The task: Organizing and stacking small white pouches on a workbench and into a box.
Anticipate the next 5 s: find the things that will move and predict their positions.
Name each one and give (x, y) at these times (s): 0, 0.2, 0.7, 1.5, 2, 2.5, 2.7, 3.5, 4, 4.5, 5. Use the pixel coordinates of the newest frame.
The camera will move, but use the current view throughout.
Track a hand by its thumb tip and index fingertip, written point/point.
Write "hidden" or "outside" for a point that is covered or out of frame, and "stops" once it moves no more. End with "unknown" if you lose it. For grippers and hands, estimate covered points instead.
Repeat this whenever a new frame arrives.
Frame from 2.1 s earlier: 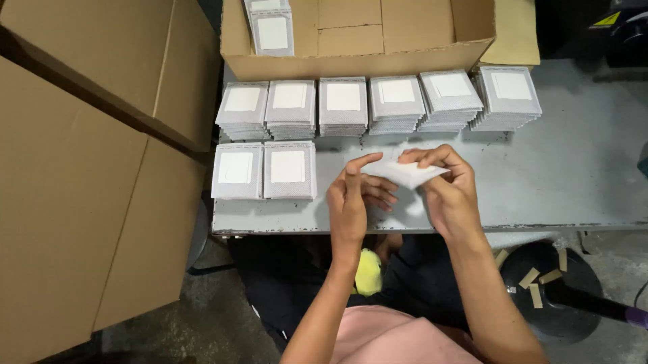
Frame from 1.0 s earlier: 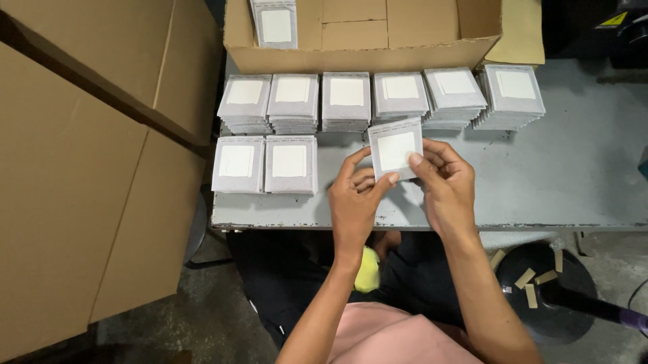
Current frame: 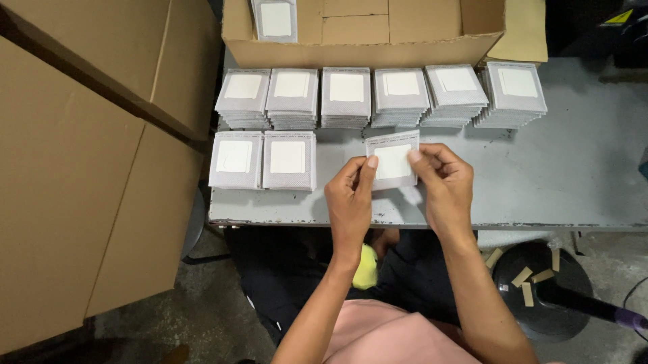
small white pouch: (393, 161) (400, 157) (409, 155) (421, 151) (360, 164) (345, 166) stops
left hand: (370, 159)/(381, 173) (399, 168)/(392, 163) (402, 174)/(393, 198) (380, 213)/(397, 199) (323, 218)/(333, 211) (324, 221)/(334, 215) (324, 220)/(334, 215) (325, 219)/(336, 217) (324, 222)/(337, 220) (282, 153)/(292, 145) outside
right hand: (407, 151)/(406, 149) (404, 153)/(409, 149) (419, 151)/(423, 148) (433, 149)/(437, 140) (371, 167)/(381, 139) (344, 188)/(339, 165) (340, 188)/(337, 165) (337, 186)/(334, 168) (376, 159)/(379, 145) (316, 4)/outside (267, 22)/(304, 16)

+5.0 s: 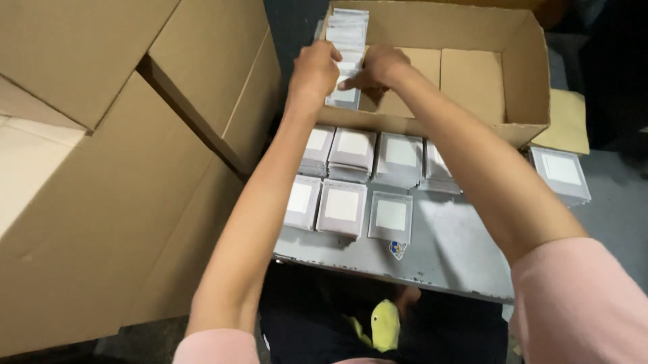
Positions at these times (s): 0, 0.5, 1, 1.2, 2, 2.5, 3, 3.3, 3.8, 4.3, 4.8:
small white pouch: (344, 91) (367, 75) (420, 172) (447, 232) (447, 245) (442, 245) (451, 234) (441, 216) (438, 209) (436, 218) (452, 244)
left hand: (319, 67)/(339, 60) (336, 71)/(348, 66) (404, 158)/(399, 149) (452, 220)/(439, 221) (431, 227)/(432, 231) (429, 226)/(432, 235) (442, 235)/(433, 236) (440, 235)/(424, 218) (418, 220)/(422, 217) (411, 218)/(420, 237) (414, 217)/(425, 225)
right hand: (338, 91)/(370, 89) (368, 80)/(382, 69) (414, 177)/(435, 172) (453, 214)/(454, 214) (442, 225)/(445, 228) (441, 224)/(442, 228) (474, 214)/(463, 216) (440, 227)/(445, 213) (450, 222)/(446, 209) (430, 232)/(440, 217) (443, 235)/(451, 230)

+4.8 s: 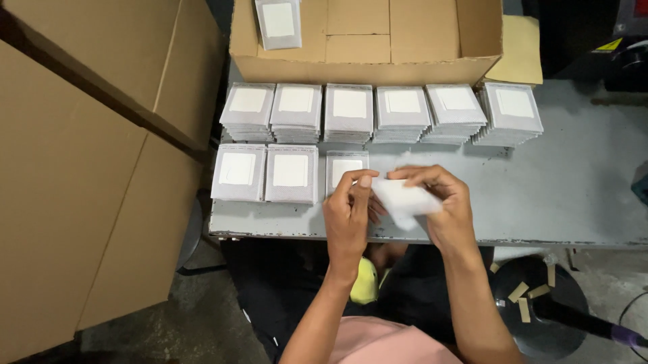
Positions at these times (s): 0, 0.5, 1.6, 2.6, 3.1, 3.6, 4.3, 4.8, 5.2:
small white pouch: (407, 199) (392, 206) (393, 201) (400, 192) (388, 180) (396, 165) (400, 176) stops
left hand: (365, 175)/(379, 183) (386, 190)/(373, 169) (373, 178)/(380, 199) (362, 182)/(372, 170) (374, 183)/(342, 154) (379, 181)/(351, 158) (379, 196)/(377, 176) (383, 198)/(375, 182) (382, 196)/(374, 181)
right hand: (398, 191)/(406, 185) (396, 189)/(400, 174) (410, 175)/(415, 156) (402, 206)/(414, 197) (412, 184)/(402, 176) (403, 181)/(411, 162) (394, 198)/(391, 177) (400, 198)/(397, 181) (400, 198)/(395, 179)

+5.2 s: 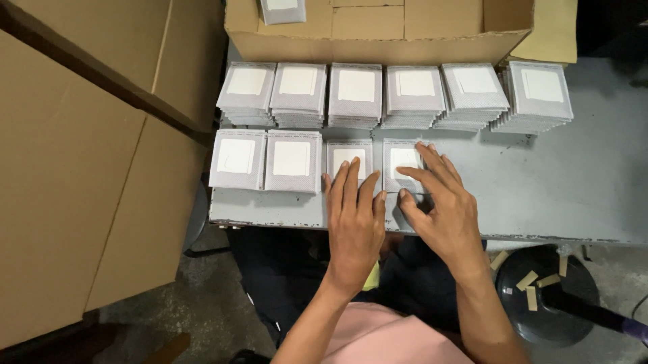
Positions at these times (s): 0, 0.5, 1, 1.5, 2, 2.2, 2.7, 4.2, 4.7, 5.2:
small white pouch: (283, 6) (283, 6) (283, 6) (283, 6) (283, 6) (283, 6) (283, 6) outside (380, 172) (398, 219)
left hand: (383, 189)/(375, 173) (381, 191)/(375, 174) (382, 190)/(376, 176) (382, 192)/(376, 178) (383, 196)/(380, 181) (387, 206)/(392, 194) (300, 60)/(308, 37) outside (371, 153)/(363, 166) (390, 203)/(379, 218)
right hand: (403, 191)/(398, 171) (404, 192)/(400, 169) (405, 193)/(400, 173) (406, 193)/(401, 173) (408, 199)/(404, 176) (420, 196)/(417, 181) (399, 43)/(384, 44) outside (388, 148)/(394, 149) (410, 194)/(407, 196)

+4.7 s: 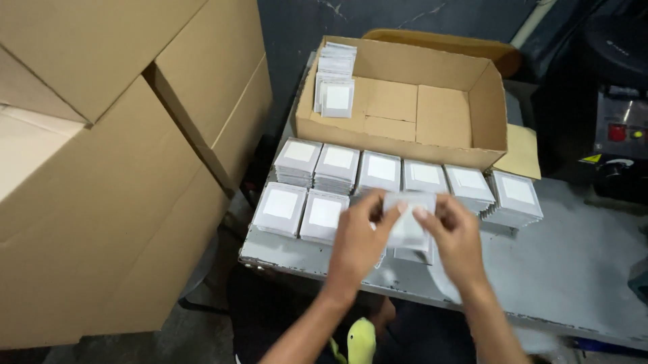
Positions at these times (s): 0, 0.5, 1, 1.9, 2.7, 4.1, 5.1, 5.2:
small white pouch: (409, 220) (417, 266) (424, 257) (420, 266) (423, 261) (421, 237) (423, 258) (423, 259)
left hand: (407, 203)/(396, 216) (413, 249)/(402, 262) (411, 241)/(404, 257) (421, 251)/(391, 269) (421, 257)/(401, 266) (411, 252)/(405, 240) (395, 246)/(399, 223) (404, 244)/(388, 214)
right hand: (413, 207)/(416, 210) (426, 249)/(422, 252) (435, 242)/(436, 259) (427, 246)/(428, 255) (438, 242)/(435, 249) (437, 242)/(433, 252) (426, 267)/(434, 264) (431, 260)/(431, 267)

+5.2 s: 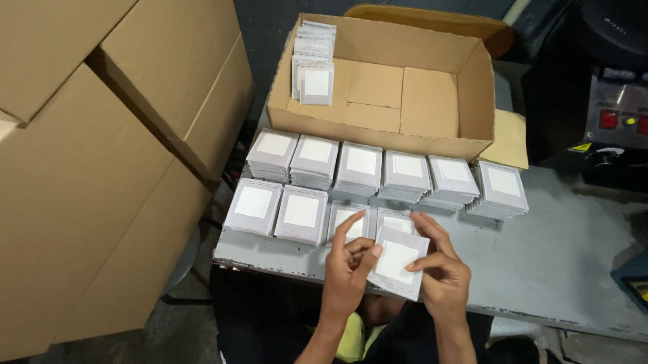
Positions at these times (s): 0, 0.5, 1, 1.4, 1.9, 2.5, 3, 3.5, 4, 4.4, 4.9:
small white pouch: (398, 263) (393, 261) (391, 262) (389, 260) (396, 251) (406, 245) (397, 245) (395, 256) (395, 259) (406, 243) (400, 255)
left hand: (378, 246)/(364, 213) (386, 246)/(386, 238) (385, 243)/(382, 256) (380, 240)/(380, 250) (385, 240)/(380, 244) (396, 248)/(388, 246) (391, 246)/(387, 243) (387, 247)/(383, 243) (377, 245)/(383, 248) (392, 251)/(384, 242) (387, 256)/(365, 219)
right hand: (408, 262)/(407, 270) (405, 253)/(405, 246) (402, 253)/(397, 248) (403, 252)/(399, 246) (405, 246)/(401, 239) (414, 240)/(416, 229) (410, 243)/(413, 229) (403, 250)/(405, 241) (408, 248)/(417, 238) (407, 248)/(432, 214) (400, 263)/(408, 264)

